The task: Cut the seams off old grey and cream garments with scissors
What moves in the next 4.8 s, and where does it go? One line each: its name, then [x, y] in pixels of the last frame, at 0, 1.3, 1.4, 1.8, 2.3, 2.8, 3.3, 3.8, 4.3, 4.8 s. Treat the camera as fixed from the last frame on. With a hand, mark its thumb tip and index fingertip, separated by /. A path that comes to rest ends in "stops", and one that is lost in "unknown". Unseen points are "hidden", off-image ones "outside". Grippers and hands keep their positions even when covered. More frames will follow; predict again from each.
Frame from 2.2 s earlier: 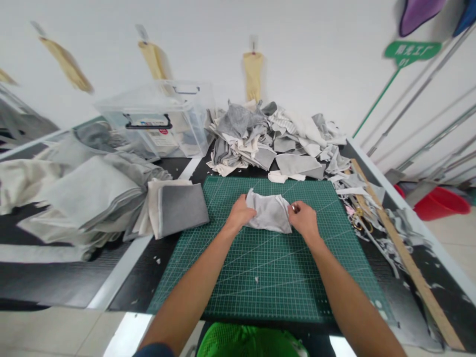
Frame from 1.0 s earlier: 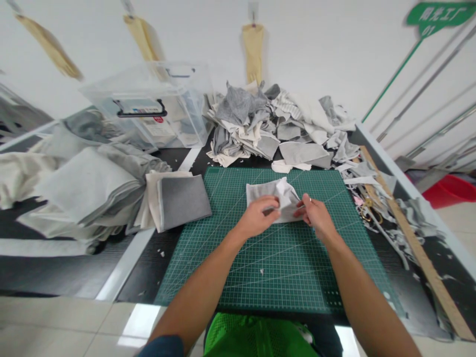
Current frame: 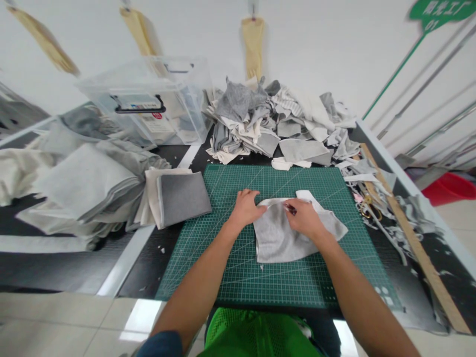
light grey fabric piece: [286, 236] [283, 228] [283, 228] [281, 230] [280, 230] [280, 231] [276, 227] [275, 226] [275, 229] [274, 230]
small black thread snips: [290, 208] [290, 200] [289, 201] [289, 203] [287, 206] [289, 203] [287, 202] [288, 206] [277, 205] [279, 204]
left hand: [264, 207]/[263, 196] [271, 198]/[273, 198] [271, 198]/[272, 198] [277, 202]/[275, 201] [274, 199]/[275, 203] [277, 204]/[276, 203] [268, 196]/[268, 198] [268, 195]/[267, 195] [267, 198]/[268, 197] [270, 198]/[269, 198]
right hand: [291, 210]/[285, 206] [278, 199]/[277, 199] [278, 200]/[277, 203] [279, 198]/[282, 210] [274, 205]/[275, 203] [278, 200]/[279, 203] [281, 200]/[277, 194] [281, 202]/[277, 187] [276, 207]/[270, 192] [275, 206]/[272, 191]

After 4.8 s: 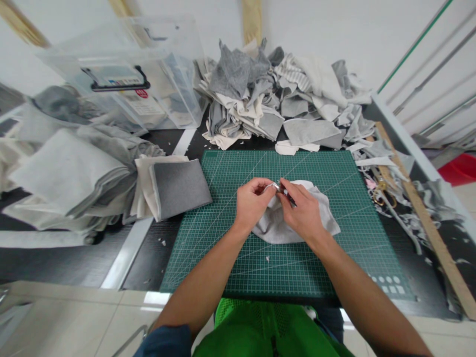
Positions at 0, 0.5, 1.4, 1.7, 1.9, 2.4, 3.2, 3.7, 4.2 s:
small black thread snips: [286, 194] [288, 195] [287, 195] [289, 194] [288, 195] [289, 195] [296, 192] [297, 195] [308, 188]
left hand: [275, 187]/[275, 187] [274, 189]/[276, 188] [275, 189]/[278, 189] [278, 189]/[278, 189] [276, 189]/[277, 192] [277, 189]/[279, 191] [278, 189]/[278, 192] [279, 196]/[282, 196] [278, 189]/[277, 191]
right hand: [282, 196]/[277, 179] [282, 196]/[277, 180] [283, 195]/[276, 184] [281, 195]/[276, 186] [279, 196]/[274, 189] [280, 197]/[276, 187] [285, 193]/[282, 184] [282, 192]/[283, 195] [297, 184]/[296, 175]

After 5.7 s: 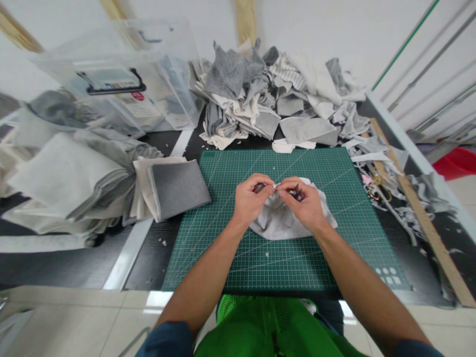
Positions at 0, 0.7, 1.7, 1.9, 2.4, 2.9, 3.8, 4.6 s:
left hand: [275, 188]/[274, 187] [273, 185]/[271, 184] [275, 185]/[272, 184] [274, 185]/[271, 184] [277, 187]/[267, 182] [277, 186]/[267, 183] [276, 186]/[265, 182] [275, 186]/[262, 176]
right hand: [281, 193]/[279, 192] [290, 185]/[284, 178] [281, 194]/[277, 187] [280, 194]/[276, 188] [280, 194]/[275, 187] [280, 193]/[274, 186] [280, 191]/[274, 187] [284, 188]/[283, 180]

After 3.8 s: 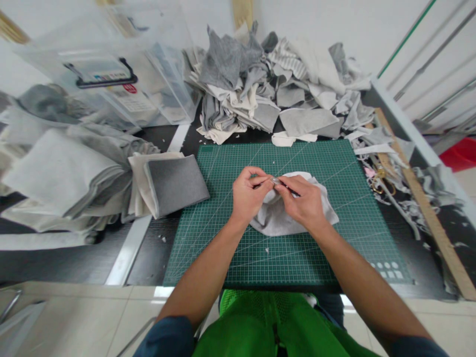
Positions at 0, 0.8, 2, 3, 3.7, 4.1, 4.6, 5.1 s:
light grey fabric piece: [280, 214] [281, 212] [274, 206] [271, 210] [270, 211] [269, 212] stops
small black thread snips: [287, 187] [296, 184] [305, 177] [299, 181] [297, 182] [301, 180] [297, 183] [299, 180]
left hand: [275, 181]/[264, 177] [274, 181]/[261, 171] [241, 189]/[246, 185] [264, 193]/[273, 191] [274, 190]/[278, 187] [279, 185]/[278, 188] [277, 186]/[275, 190] [279, 190]/[276, 192]
right hand: [279, 186]/[273, 181] [283, 183]/[282, 174] [303, 179]/[299, 173] [294, 182]/[291, 177] [291, 184]/[291, 183] [284, 180]/[285, 183] [280, 185]/[280, 185] [284, 182]/[284, 190]

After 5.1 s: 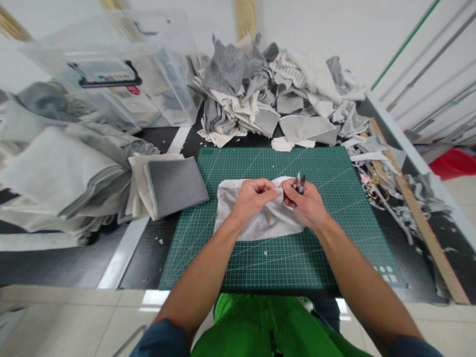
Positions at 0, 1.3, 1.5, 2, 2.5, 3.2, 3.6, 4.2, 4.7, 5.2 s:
small black thread snips: [299, 183] [285, 191] [286, 190] [286, 190] [285, 189] [301, 182] [300, 183] [292, 190] stops
left hand: [279, 193]/[276, 195] [273, 184]/[273, 181] [275, 184]/[274, 182] [275, 185]/[275, 181] [276, 185]/[275, 181] [272, 182]/[271, 184] [273, 195]/[266, 203] [277, 189]/[278, 173] [276, 187]/[273, 186] [275, 187]/[273, 185]
right hand: [284, 186]/[284, 193] [279, 192]/[273, 176] [281, 191]/[274, 176] [280, 190]/[274, 176] [281, 190]/[275, 176] [293, 180]/[290, 172] [297, 184]/[299, 182] [284, 189]/[276, 185] [283, 189]/[278, 185] [278, 191]/[276, 192]

